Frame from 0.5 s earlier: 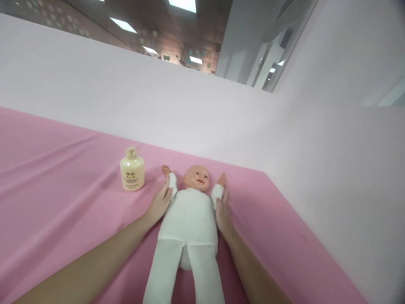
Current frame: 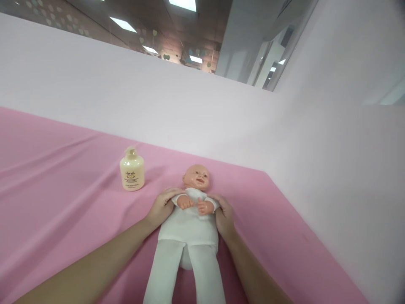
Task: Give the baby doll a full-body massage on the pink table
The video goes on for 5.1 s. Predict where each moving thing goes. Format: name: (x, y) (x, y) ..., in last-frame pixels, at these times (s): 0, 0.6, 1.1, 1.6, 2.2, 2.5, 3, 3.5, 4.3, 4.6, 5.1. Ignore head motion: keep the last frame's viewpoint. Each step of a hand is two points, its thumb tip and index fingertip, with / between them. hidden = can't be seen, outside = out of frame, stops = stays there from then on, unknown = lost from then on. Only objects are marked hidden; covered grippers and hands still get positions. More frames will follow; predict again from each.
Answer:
left hand: (173, 200)/(185, 192) (174, 192)/(173, 179) (174, 201)/(183, 188) (171, 192)/(171, 176) (174, 190)/(170, 174) (173, 192)/(169, 178) (172, 190)/(168, 173) (180, 207)/(184, 201) (172, 190)/(170, 179) (172, 191)/(172, 178) (173, 198)/(177, 187)
right hand: (217, 207)/(210, 197) (218, 198)/(216, 198) (216, 204)/(219, 194) (220, 198)/(224, 185) (218, 199)/(227, 185) (216, 197)/(221, 183) (219, 200)/(226, 186) (211, 213)/(210, 201) (218, 200)/(218, 191) (216, 200)/(220, 190) (224, 200)/(232, 187)

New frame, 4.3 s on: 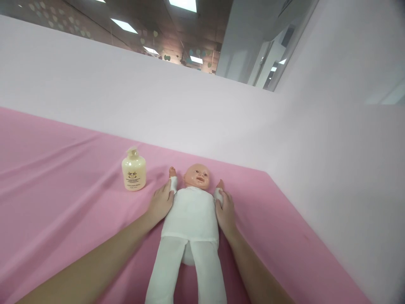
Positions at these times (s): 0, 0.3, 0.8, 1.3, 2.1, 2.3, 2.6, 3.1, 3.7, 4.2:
left hand: (173, 190)/(172, 178) (173, 190)/(173, 178) (175, 197)/(178, 186) (176, 201)/(182, 191) (174, 190)/(176, 180) (173, 189)/(173, 178) (175, 198)/(184, 183) (175, 200)/(189, 187) (173, 190)/(174, 179) (174, 189)/(170, 174)
right hand: (219, 199)/(219, 190) (217, 199)/(220, 189) (225, 200)/(233, 187) (226, 200)/(239, 184) (218, 196)/(220, 184) (220, 196)/(228, 185) (222, 198)/(238, 186) (225, 197)/(242, 187) (216, 196)/(220, 183) (219, 197)/(225, 188)

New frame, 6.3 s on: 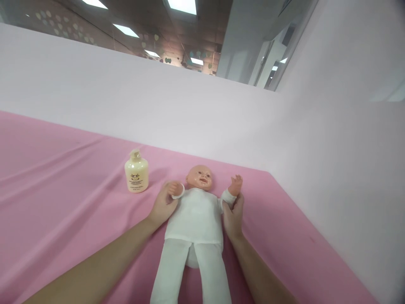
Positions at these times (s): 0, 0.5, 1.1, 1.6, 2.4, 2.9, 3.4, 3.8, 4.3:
left hand: (176, 195)/(181, 183) (178, 195)/(184, 180) (177, 189)/(176, 178) (179, 190)/(180, 186) (176, 202)/(180, 194) (177, 190)/(177, 178) (177, 192)/(176, 178) (176, 199)/(177, 187) (178, 196)/(180, 178)

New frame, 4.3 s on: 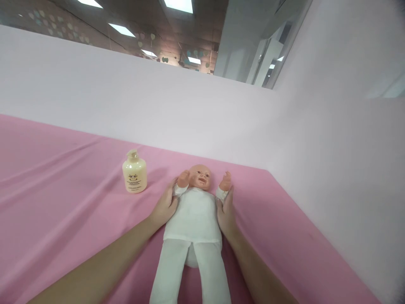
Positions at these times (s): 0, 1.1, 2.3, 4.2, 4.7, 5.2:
right hand: (220, 198)/(231, 185) (218, 199)/(223, 184) (220, 197)/(228, 182) (220, 198)/(221, 182) (218, 198)/(223, 182) (219, 209)/(214, 194)

